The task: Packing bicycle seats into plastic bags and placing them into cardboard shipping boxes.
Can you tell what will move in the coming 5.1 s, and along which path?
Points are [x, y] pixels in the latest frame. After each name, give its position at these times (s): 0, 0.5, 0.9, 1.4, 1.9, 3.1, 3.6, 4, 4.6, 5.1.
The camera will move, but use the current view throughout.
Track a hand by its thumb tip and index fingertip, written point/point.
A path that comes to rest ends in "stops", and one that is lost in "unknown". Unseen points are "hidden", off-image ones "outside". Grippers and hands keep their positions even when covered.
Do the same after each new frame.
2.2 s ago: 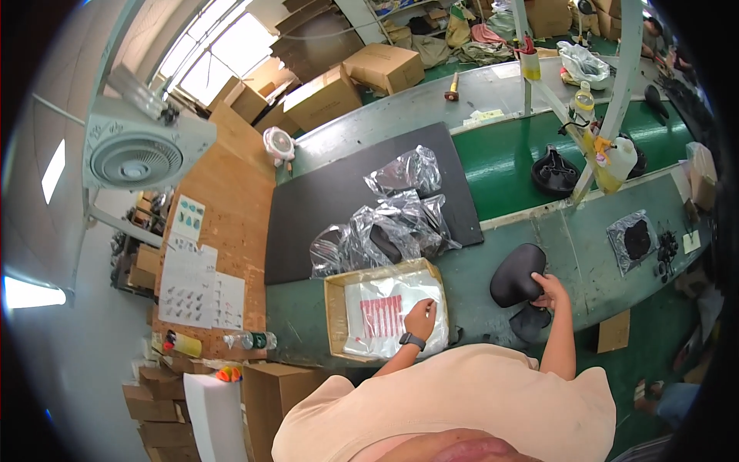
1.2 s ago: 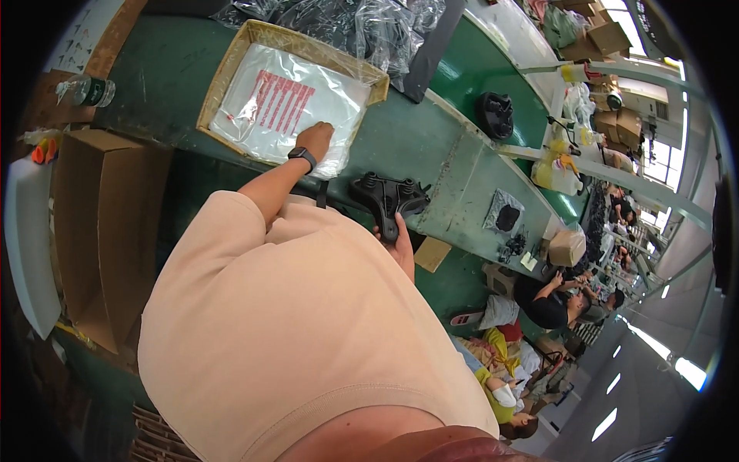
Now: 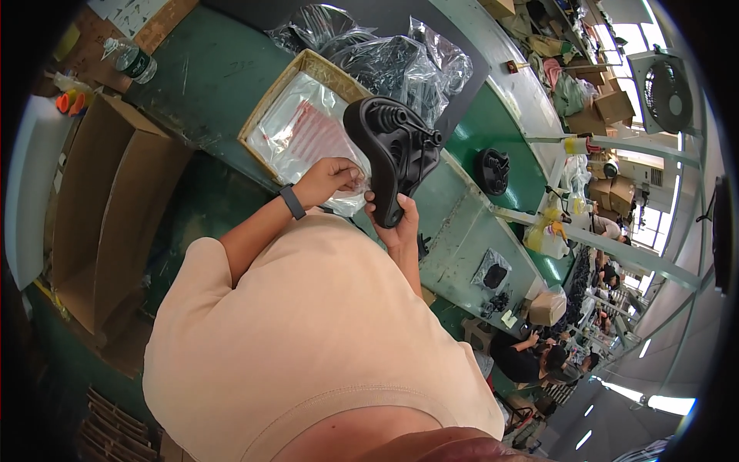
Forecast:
black bicycle seat: [393, 148] [405, 153] [402, 155] [353, 127] [332, 115] [337, 14] stops
black bicycle seat: [492, 171] [492, 171] [492, 171] [492, 171] [492, 171] [492, 171] [492, 171] [492, 171] [442, 139] [399, 185]
clear plastic bag: [314, 144] [326, 143] [324, 153] [292, 156] [340, 107] [337, 11] stops
left hand: [356, 172]/[361, 177] [356, 162]/[365, 167] [285, 102]/[294, 107] [284, 81]/[295, 84] [402, 165]/[424, 150] [318, 169]/[318, 161] [370, 184]/[364, 177] [357, 175]/[347, 169] [361, 179]/[354, 174] [353, 173]/[343, 166]
right hand: [400, 195]/[379, 177] [411, 208]/[391, 180] [401, 206]/[382, 178] [352, 186]/[373, 141] [335, 166]/[343, 136] [352, 92]/[357, 77] [425, 250]/[430, 246] [468, 177]/[468, 174] [493, 169]/[476, 158] [414, 219]/[436, 219]

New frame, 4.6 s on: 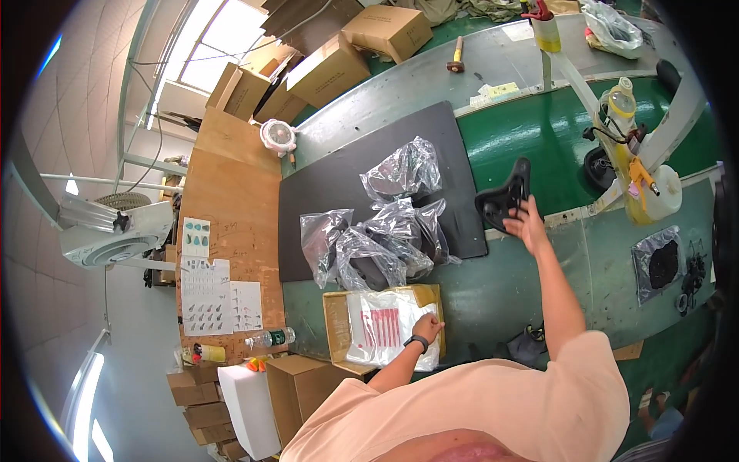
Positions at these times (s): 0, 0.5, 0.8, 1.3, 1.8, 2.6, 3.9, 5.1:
black bicycle seat: [505, 200] [510, 287] [499, 304] [497, 357] [480, 349] [378, 321] [402, 300] [338, 203]
clear plastic bag: [389, 327] [389, 327] [389, 327] [393, 323] [397, 320] [367, 337] [413, 291] [338, 203]
left hand: [445, 321]/[436, 323] [435, 322]/[427, 321] [438, 329]/[432, 323] [435, 326]/[433, 326] [407, 325]/[412, 326] [345, 363]/[350, 360] [335, 372]/[324, 365] [414, 363]/[416, 353]
right hand: [533, 199]/[518, 203] [510, 320]/[540, 296] [504, 332]/[511, 324] [511, 372]/[500, 374] [476, 362]/[468, 364] [365, 359]/[360, 358] [371, 371]/[378, 358] [463, 348]/[469, 338]

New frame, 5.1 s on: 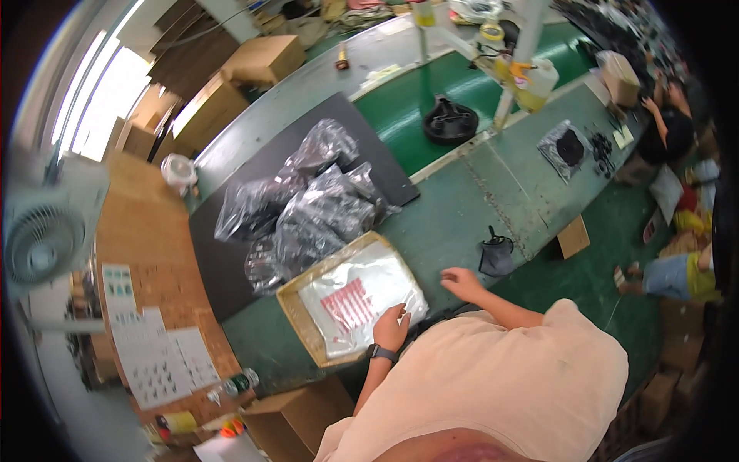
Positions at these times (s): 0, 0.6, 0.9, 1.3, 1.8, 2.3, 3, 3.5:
black bicycle seat: [450, 121] [441, 119] [435, 112] [452, 200] [454, 235] [449, 288] [374, 330] [338, 385]
clear plastic bag: [360, 300] [360, 300] [360, 300] [360, 300] [360, 300] [355, 304] [341, 344] [355, 411]
left hand: [407, 315]/[403, 306] [404, 280]/[394, 287] [397, 280]/[391, 286] [395, 285]/[389, 288] [402, 282]/[396, 283] [386, 286]/[392, 286] [409, 322]/[410, 318] [344, 434]/[344, 431]
right hand: [443, 280]/[442, 271] [442, 113]/[456, 116] [435, 108]/[439, 118] [459, 215]/[463, 218] [465, 243]/[459, 250] [477, 279]/[472, 292] [422, 310]/[408, 319] [391, 347]/[379, 354]

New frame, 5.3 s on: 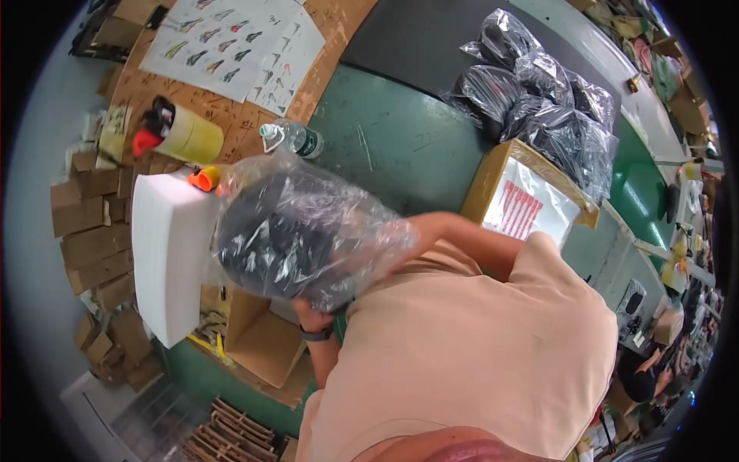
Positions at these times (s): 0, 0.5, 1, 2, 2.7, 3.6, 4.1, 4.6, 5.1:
black bicycle seat: [485, 95] [484, 91] [483, 77] [295, 282] [295, 282] [295, 282] [295, 282] [295, 282] hidden
black bicycle seat: [294, 237] [272, 245] [267, 270] [289, 310] [292, 303] stops
clear plastic bag: [485, 95] [484, 91] [483, 77] [295, 282] [295, 282] [295, 282] [295, 282] [295, 282] hidden
clear plastic bag: [309, 234] [274, 245] [272, 275] [288, 311] [292, 303] stops
bagged black bicycle seat: [566, 141] [566, 141] hidden hidden [562, 138] [508, 76] [388, 144] [209, 285] [279, 284]
bagged black bicycle seat: hidden hidden hidden hidden [587, 153] [587, 153] [564, 148] [540, 102] [371, 205]
left hand: [292, 296]/[301, 261] [290, 301]/[293, 279] [292, 312]/[293, 292] [307, 313]/[301, 308] [315, 254]/[304, 239] [483, 127]/[474, 114] [351, 204]/[367, 191] [293, 290]/[278, 261] [327, 243]/[321, 231]
right hand: [371, 243]/[349, 208] [486, 110]/[485, 87] [521, 99]/[516, 96] [330, 297]/[325, 289] [565, 134]/[583, 130] [501, 96]/[528, 87] [567, 146]/[589, 157] [519, 124]/[515, 116] [289, 223]/[286, 211]

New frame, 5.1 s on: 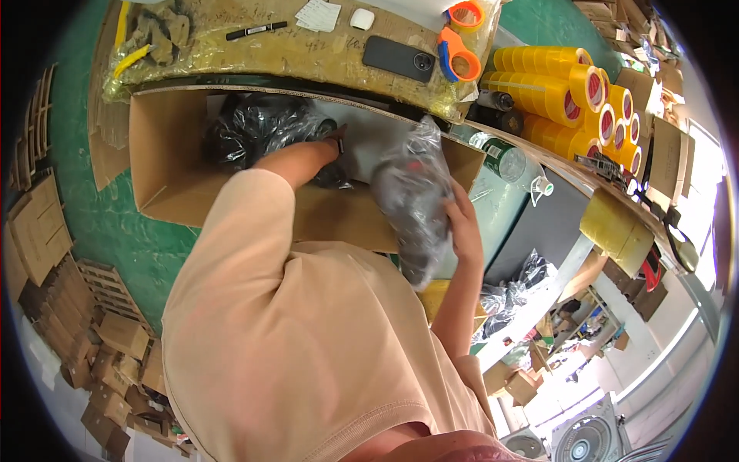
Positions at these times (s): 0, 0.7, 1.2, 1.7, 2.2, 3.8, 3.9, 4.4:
bagged black bicycle seat: [303, 136] [378, 184] hidden hidden hidden hidden hidden hidden
bagged black bicycle seat: [413, 202] [369, 137] stops
bagged black bicycle seat: hidden hidden [485, 309] [519, 283] [439, 228] [198, 115] [200, 121] [225, 119]
bagged black bicycle seat: hidden hidden [479, 355] [479, 355] [469, 331] [253, 143] [260, 152] [282, 148]
left hand: [347, 146]/[358, 134] [320, 195]/[322, 183] [455, 254]/[467, 246] [502, 280]/[492, 276] [414, 244]/[432, 215] [255, 150]/[248, 140] [238, 151]/[222, 140] [420, 206]/[442, 179]
right hand: [444, 199]/[446, 174] [420, 224]/[428, 194] [464, 309]/[474, 315] [497, 305]/[505, 298] [472, 324]/[453, 318] [287, 139]/[282, 124] [299, 164]/[292, 146] [520, 294]/[529, 299]

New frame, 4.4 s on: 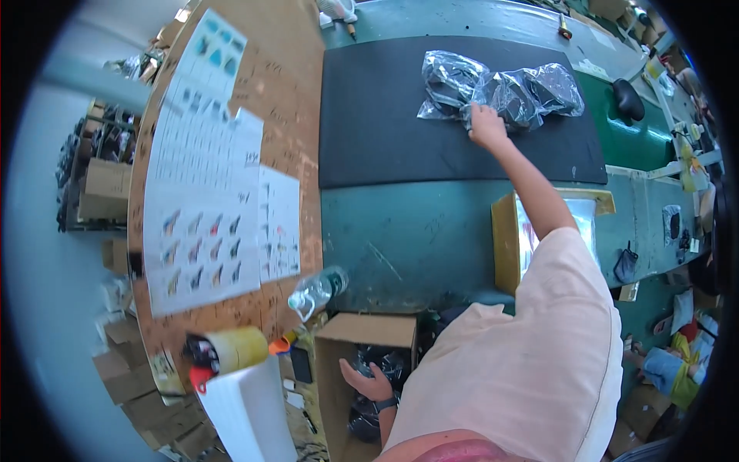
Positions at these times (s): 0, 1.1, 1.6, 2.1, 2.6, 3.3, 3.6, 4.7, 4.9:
black bicycle seat: [451, 83] [451, 83] [428, 122] [412, 255] [361, 398] [372, 363] [368, 371] hidden hidden
clear plastic bag: [451, 83] [451, 83] [428, 122] [418, 252] [361, 398] [372, 363] [368, 371] hidden hidden
bagged black bicycle seat: [508, 100] [438, 198] [435, 234] [352, 365] [376, 362] [345, 421] [345, 421] hidden hidden
white foam sheet: [242, 418] [242, 418] [242, 418] [242, 418] [242, 418] [242, 418] [235, 424] [368, 374] [364, 376]
left hand: [370, 365]/[342, 362] [452, 232]/[412, 213] [454, 260]/[456, 258] [393, 385]/[372, 368] [394, 353]/[399, 369] [269, 432]/[260, 433] [245, 401]/[245, 400] [397, 347]/[393, 345] [387, 361]/[389, 361]
right hand: [472, 129]/[474, 105] [484, 87]/[468, 59] [438, 154]/[453, 139] [467, 246]/[464, 250] [365, 376]/[362, 352] [387, 347]/[372, 338] [384, 352]/[382, 339] [483, 221]/[475, 203] [526, 136]/[530, 117]

